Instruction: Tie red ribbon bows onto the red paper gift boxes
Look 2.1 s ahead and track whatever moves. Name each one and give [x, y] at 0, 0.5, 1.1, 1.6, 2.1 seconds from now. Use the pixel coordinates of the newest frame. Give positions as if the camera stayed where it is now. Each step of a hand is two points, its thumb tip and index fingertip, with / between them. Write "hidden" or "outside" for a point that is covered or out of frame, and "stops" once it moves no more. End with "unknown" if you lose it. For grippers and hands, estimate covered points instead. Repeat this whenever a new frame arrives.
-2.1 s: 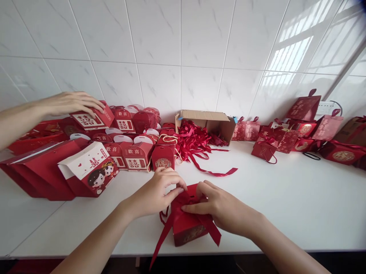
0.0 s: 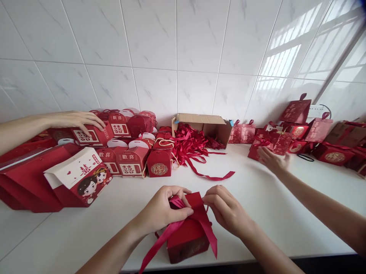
red gift box with red cord handles: [188, 234] [186, 233] [189, 233] [195, 229] [196, 223]
red satin ribbon: [189, 211] [188, 209] [193, 210] [199, 205] [201, 201]
left hand: [192, 211]/[184, 211] [193, 212]/[188, 212] [193, 213]/[187, 212] [197, 209]/[191, 209] [197, 204]/[187, 205]
right hand: [211, 200]/[204, 205] [207, 202]/[204, 199] [201, 207]/[203, 203] [206, 199]/[203, 207] [213, 197]/[216, 202]

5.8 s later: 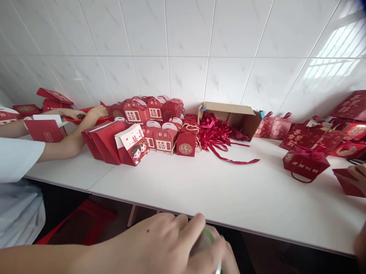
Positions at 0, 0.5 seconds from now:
left hand: [193, 267]/[216, 236] outside/[221, 264]
right hand: outside/[340, 171] outside

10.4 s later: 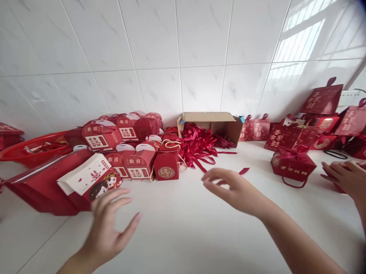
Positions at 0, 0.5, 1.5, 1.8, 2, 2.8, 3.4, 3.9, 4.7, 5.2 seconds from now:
red gift box with gold rope handles: [167, 164] [167, 164] [167, 164] [167, 164] [167, 164] [169, 166] [198, 189] [203, 198] [197, 194] [197, 195]
red satin ribbon: [220, 181] [223, 166] [184, 193] [196, 153] [200, 152] [252, 152] [244, 170] [233, 174] [232, 185] [229, 177]
left hand: [134, 207]/[130, 201] [196, 197]/[201, 182] [189, 183]/[187, 179] [192, 181]/[194, 191] [193, 184]/[196, 192] [174, 157]/[157, 150] [194, 191]/[196, 163] [198, 187]/[202, 185] [196, 181]/[192, 182] [198, 181]/[193, 182]
right hand: [206, 191]/[203, 192] [207, 165]/[212, 167] [183, 180]/[178, 181] [201, 143]/[191, 136] [221, 117]/[216, 117] [253, 110]/[253, 119] [223, 158]/[235, 166] [223, 172]/[229, 181] [219, 180]/[230, 187] [214, 172]/[224, 180]

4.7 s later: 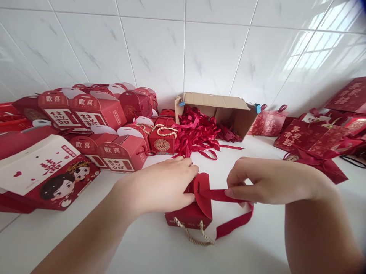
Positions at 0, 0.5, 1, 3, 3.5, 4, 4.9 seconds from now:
red gift box with gold rope handles: [192, 205] [190, 208] [190, 208] [190, 205] [190, 184] [194, 189] [196, 189]
red satin ribbon: [246, 204] [245, 194] [243, 197] [215, 179] [221, 172] [214, 191] [218, 194]
left hand: [192, 190]/[185, 190] [194, 191]/[186, 191] [193, 191]/[184, 191] [180, 198]/[169, 191] [181, 159]/[178, 163] [184, 162]/[183, 162] [186, 166]/[179, 165]
right hand: [227, 196]/[242, 206] [222, 184]/[234, 194] [221, 184]/[228, 195] [280, 114]/[264, 121] [303, 109]/[274, 143] unknown

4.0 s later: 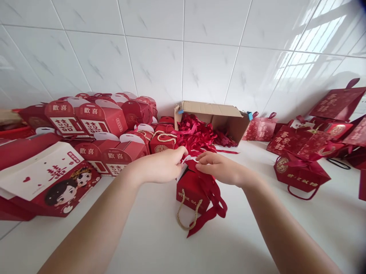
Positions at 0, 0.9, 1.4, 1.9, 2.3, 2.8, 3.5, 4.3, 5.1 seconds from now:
red gift box with gold rope handles: [194, 190] [196, 190] [199, 191] [201, 191] [198, 196] [199, 219] [198, 216] stops
red satin ribbon: [213, 192] [216, 193] [219, 190] [179, 184] [196, 184] [208, 198] [201, 198] [194, 193] [194, 194]
left hand: [185, 165]/[184, 165] [187, 169]/[180, 168] [181, 167]/[180, 171] [155, 138]/[152, 118] [194, 191]/[186, 180] [185, 195]/[176, 209] [182, 198]/[171, 208] [152, 180]/[157, 182] [141, 182]/[143, 185]

